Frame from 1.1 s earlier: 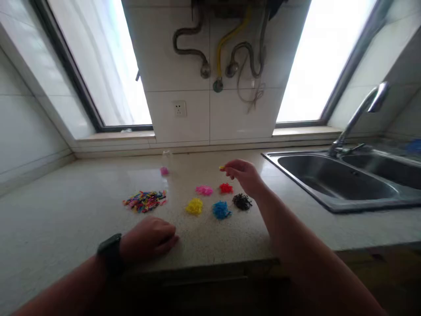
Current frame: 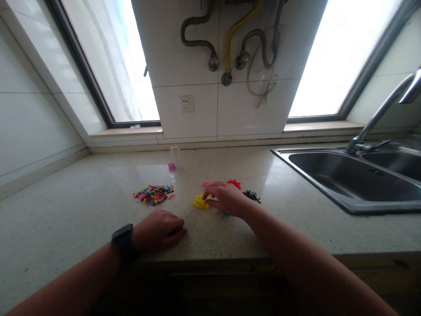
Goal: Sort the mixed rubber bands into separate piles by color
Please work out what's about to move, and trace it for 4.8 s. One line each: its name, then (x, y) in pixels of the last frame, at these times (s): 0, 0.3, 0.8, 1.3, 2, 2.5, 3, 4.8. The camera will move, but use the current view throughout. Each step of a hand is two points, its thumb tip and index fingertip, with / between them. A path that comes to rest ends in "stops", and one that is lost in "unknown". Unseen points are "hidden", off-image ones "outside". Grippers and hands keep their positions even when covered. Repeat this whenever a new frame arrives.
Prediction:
left hand: (184, 230)/(174, 235) (184, 231)/(174, 236) (184, 231)/(173, 237) (183, 230)/(172, 236) (141, 189)/(141, 189) (144, 194)/(143, 195) (142, 193)/(143, 194) (159, 186)/(158, 185)
right hand: (207, 202)/(205, 201) (212, 193)/(209, 195) (256, 168)/(255, 168) unknown

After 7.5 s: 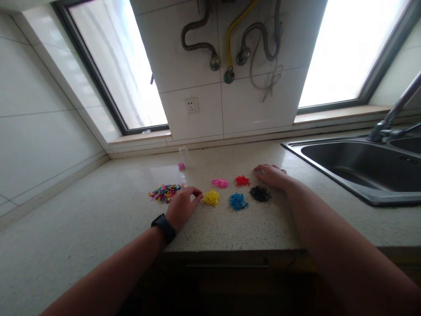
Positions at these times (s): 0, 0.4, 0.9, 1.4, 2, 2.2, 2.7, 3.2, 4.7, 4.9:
light pink rubber band: (183, 194) (183, 194) (183, 194) (183, 194) (183, 194) (184, 190) (226, 174) (233, 160) (226, 172) (222, 175)
left hand: (202, 196)/(202, 196) (200, 201)/(204, 199) (199, 217)/(199, 218) stops
right hand: (258, 174)/(255, 170) (258, 175)/(254, 171) (255, 170)/(253, 167) (196, 183)/(194, 182) (188, 191)/(188, 190) (190, 191)/(190, 191) (227, 175)/(228, 176) (236, 163)/(236, 164) (226, 172)/(226, 172) (223, 175)/(222, 175)

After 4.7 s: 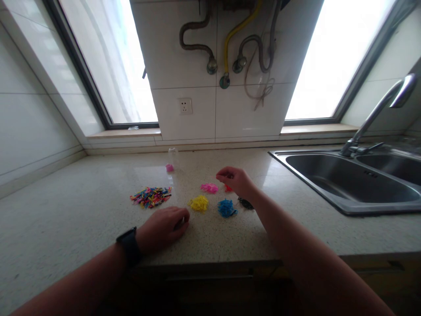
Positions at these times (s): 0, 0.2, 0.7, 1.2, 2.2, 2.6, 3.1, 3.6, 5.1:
light pink rubber band: (216, 177) (212, 180) (207, 184) hidden hidden hidden hidden hidden hidden
left hand: (186, 224)/(185, 225) (187, 224)/(185, 225) (187, 224)/(186, 225) (186, 224)/(186, 225) (159, 193)/(161, 193) (156, 195)/(158, 195) (158, 196)/(160, 196) (157, 197)/(161, 197) (168, 191)/(168, 195)
right hand: (216, 177)/(216, 177) (213, 179)/(212, 180) (209, 183)/(208, 184) (242, 167)/(241, 169) (248, 175)/(248, 176) stops

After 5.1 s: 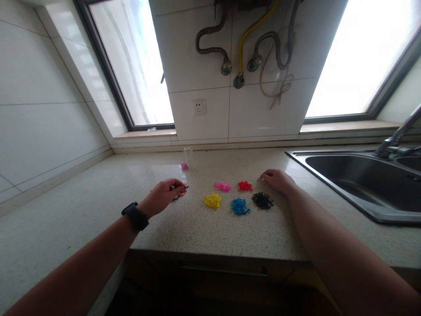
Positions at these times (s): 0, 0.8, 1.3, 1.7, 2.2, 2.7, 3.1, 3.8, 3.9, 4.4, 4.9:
black rubber band: (186, 187) (170, 186) (186, 183) (203, 188) (238, 193) (271, 199) hidden hidden hidden hidden hidden
left hand: (185, 187)/(184, 191) (171, 186)/(171, 187) (185, 184)/(185, 187) (201, 189)/(201, 193) (237, 194)/(235, 196) (269, 198)/(267, 198) (268, 203)/(266, 203) (216, 240)/(216, 238) (214, 238)/(216, 238) stops
right hand: (262, 175)/(262, 176) (262, 175)/(261, 177) (262, 175)/(262, 177) (262, 176)/(261, 177) (262, 176)/(261, 177) (262, 176)/(261, 177) (263, 176)/(261, 177) (262, 177)/(261, 177) (262, 177)/(261, 178) (258, 174)/(256, 175) (200, 180)/(198, 180)

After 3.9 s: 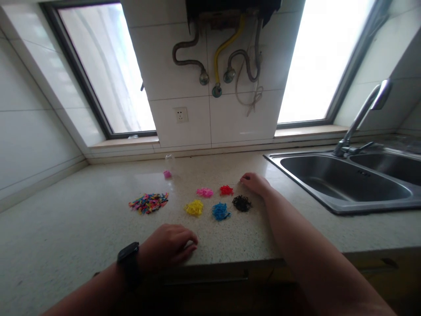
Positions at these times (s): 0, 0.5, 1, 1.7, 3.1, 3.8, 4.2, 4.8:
pink rubber band: hidden hidden hidden (167, 194) (195, 169) (226, 165) (220, 169) (215, 179)
right hand: (242, 179)/(242, 180) (238, 177)/(237, 178) (181, 187)/(180, 188) (169, 192)/(169, 193) (194, 170)/(196, 170) (230, 164)/(229, 166) (222, 170)/(222, 171) (216, 182)/(215, 181)

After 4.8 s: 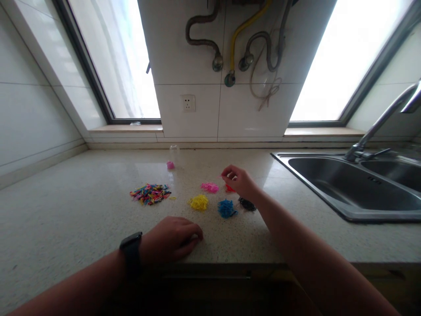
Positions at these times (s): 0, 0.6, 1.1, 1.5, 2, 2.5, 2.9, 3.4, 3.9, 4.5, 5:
pink rubber band: (222, 175) (212, 176) (212, 181) hidden hidden hidden hidden hidden hidden hidden hidden
yellow rubber band: (173, 198) (173, 198) (173, 198) (173, 198) (173, 198) (172, 198) (171, 198) (187, 202) (202, 205) (202, 203) (199, 205)
left hand: (195, 241)/(202, 241) (196, 242)/(201, 242) (197, 242)/(201, 241) (196, 242)/(201, 242) (195, 243)/(201, 242) (175, 203)/(178, 200) (170, 197)/(170, 198) (186, 202)/(184, 204) (202, 205)/(200, 210) (202, 203)/(201, 208) (200, 205)/(195, 206)
right hand: (223, 178)/(223, 176) (214, 176)/(213, 176) (213, 178)/(213, 180) (250, 165)/(249, 167) (255, 173)/(254, 176) (255, 174)/(254, 176) (255, 173)/(254, 176) (255, 174)/(254, 175) (252, 176)/(252, 176) (253, 178)/(250, 175) (253, 179)/(250, 176)

